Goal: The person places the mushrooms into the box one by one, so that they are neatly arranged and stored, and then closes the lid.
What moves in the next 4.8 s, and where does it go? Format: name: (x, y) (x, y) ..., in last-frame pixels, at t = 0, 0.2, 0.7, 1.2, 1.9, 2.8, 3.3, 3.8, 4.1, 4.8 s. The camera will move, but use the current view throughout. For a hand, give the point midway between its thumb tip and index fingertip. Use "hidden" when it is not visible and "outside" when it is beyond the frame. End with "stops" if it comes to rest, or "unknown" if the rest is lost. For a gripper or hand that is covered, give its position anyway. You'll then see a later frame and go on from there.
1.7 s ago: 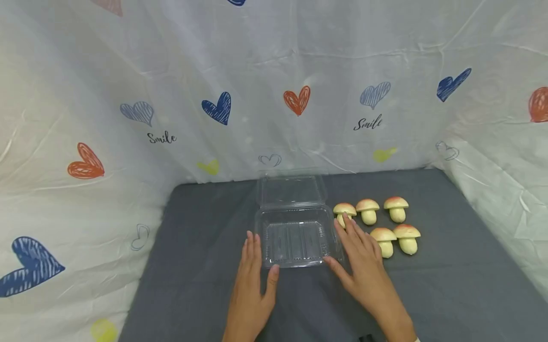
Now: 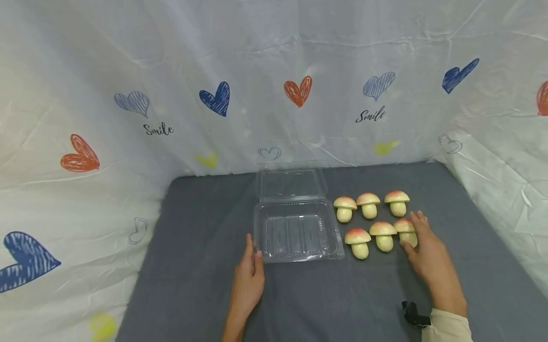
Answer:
cream mushroom with red-tinted cap: (407, 233) (407, 233) (409, 232) (410, 225) (378, 215) (325, 217) (310, 219) (294, 222) (286, 222) (276, 221)
right hand: (405, 228) (403, 229) (409, 231) (413, 225) (380, 218) (325, 220) (311, 221) (295, 223) (287, 224) (276, 223)

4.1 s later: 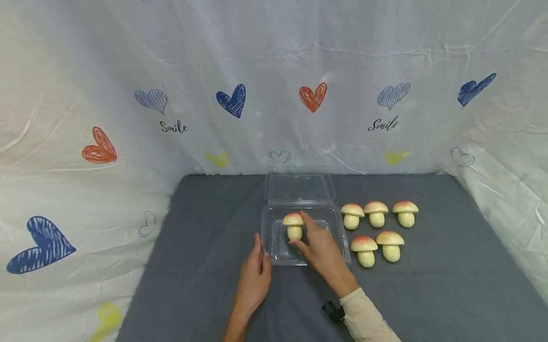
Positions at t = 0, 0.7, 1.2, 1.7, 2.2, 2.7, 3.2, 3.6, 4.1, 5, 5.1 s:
cream mushroom with red-tinted cap: (294, 225) (283, 224) stops
right hand: (294, 227) (283, 225) (280, 227) (280, 226) (282, 227) (289, 224) (301, 220) (312, 216) (330, 213) (357, 212) (360, 212)

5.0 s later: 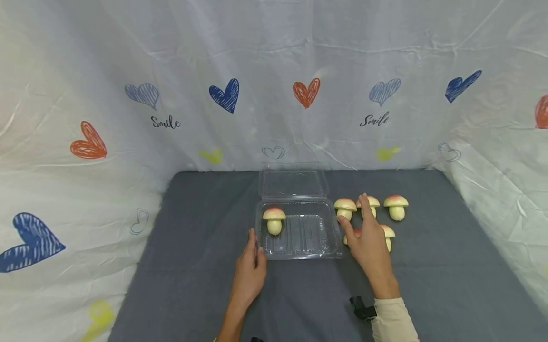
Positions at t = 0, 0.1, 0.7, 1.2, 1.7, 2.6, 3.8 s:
right hand: (350, 206) (353, 207) (375, 210) (393, 213) (395, 220) (384, 234) (384, 238)

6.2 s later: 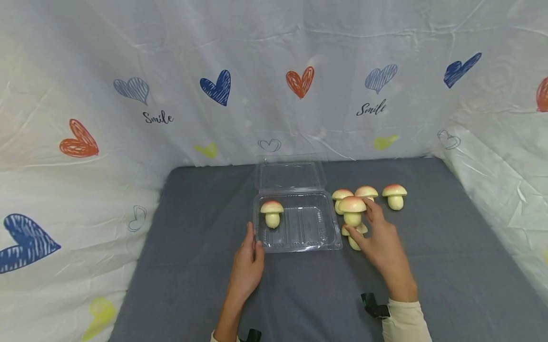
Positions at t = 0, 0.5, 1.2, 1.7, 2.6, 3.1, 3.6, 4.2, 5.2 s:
cream mushroom with red-tinted cap: (353, 210) (332, 212) (311, 214) (302, 211) (297, 210) stops
right hand: (355, 213) (334, 215) (312, 217) (303, 213) (298, 213) stops

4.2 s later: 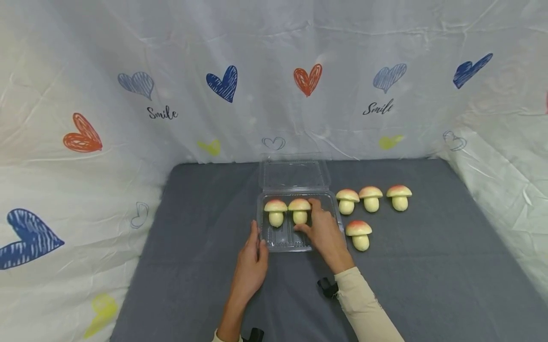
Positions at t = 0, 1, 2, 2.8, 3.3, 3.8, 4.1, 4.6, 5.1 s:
right hand: (300, 214) (303, 212) (331, 202) (353, 204) (360, 211) (364, 221) (365, 228) (362, 233) (359, 233)

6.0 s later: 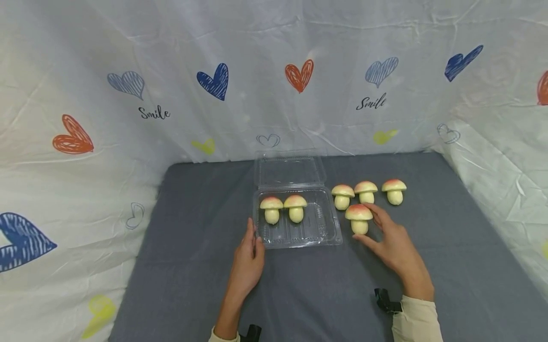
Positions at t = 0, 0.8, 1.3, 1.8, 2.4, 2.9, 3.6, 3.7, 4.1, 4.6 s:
cream mushroom with red-tinted cap: (359, 219) (342, 209) (335, 207) (328, 204) (320, 202) (317, 201) (314, 201) stops
right hand: (358, 220) (342, 212) (334, 209) (327, 207) (318, 205) (316, 204) (312, 204) (312, 204) (309, 205) (308, 206)

